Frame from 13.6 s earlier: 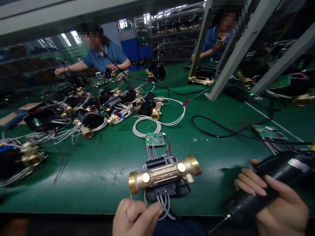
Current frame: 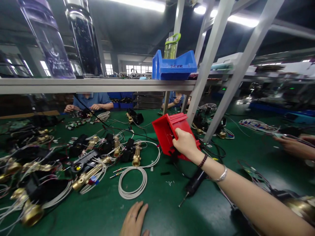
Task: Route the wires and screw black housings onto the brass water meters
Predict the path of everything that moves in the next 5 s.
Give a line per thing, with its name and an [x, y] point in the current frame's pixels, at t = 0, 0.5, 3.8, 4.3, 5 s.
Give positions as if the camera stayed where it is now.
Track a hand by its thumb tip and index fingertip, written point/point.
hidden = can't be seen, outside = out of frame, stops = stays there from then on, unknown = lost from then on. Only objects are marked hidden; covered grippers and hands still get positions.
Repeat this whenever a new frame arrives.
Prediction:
red plastic bin: [173, 134] [179, 137] [140, 65] stops
pile of black plastic plates: hidden [166, 175] [162, 183] [162, 183] [163, 170]
right hand: [172, 135]/[175, 136] [177, 130]/[181, 133] unknown

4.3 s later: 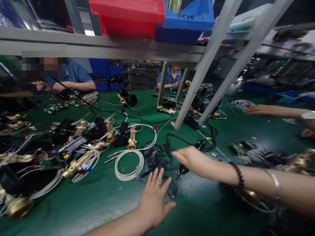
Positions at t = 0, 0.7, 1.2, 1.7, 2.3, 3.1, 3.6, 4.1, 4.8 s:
brass water meter with black housing: [250, 194] [250, 194] [250, 194] [246, 185] outside outside outside outside outside
pile of black plastic plates: [157, 161] [159, 151] stops
left hand: [174, 206]/[171, 178] [150, 183]/[148, 167] [169, 192]/[172, 173] [189, 189]/[191, 176] [205, 180]/[202, 182] [136, 186]/[134, 193] outside outside outside
right hand: [168, 158]/[169, 156] [154, 167]/[155, 164] [206, 191]/[194, 190] [260, 186]/[242, 179] outside outside outside outside outside

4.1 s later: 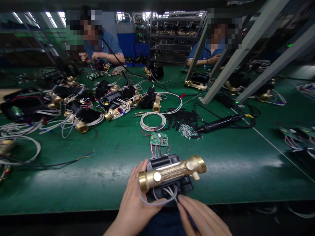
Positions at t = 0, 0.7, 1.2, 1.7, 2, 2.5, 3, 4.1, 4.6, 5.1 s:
left hand: [160, 197]/[147, 162] [162, 198]/[149, 162] [165, 194]/[151, 163] [162, 193]/[152, 165] [166, 194]/[151, 163] [166, 194]/[151, 164] [166, 193]/[150, 164] [166, 190]/[148, 163] unknown
right hand: [185, 206]/[178, 202] [173, 203]/[169, 211] [173, 205]/[169, 217] [179, 200]/[174, 203] [178, 201]/[173, 209] [183, 204]/[176, 201] [183, 204]/[171, 198] unknown

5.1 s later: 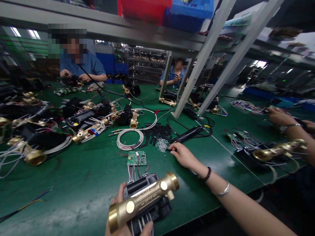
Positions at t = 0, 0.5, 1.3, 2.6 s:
small black plastic plate: [169, 149] [156, 225] [143, 221] hidden
right hand: [167, 149]/[169, 149] [169, 217]/[163, 214] [162, 231]/[148, 215] [178, 154]/[179, 158]

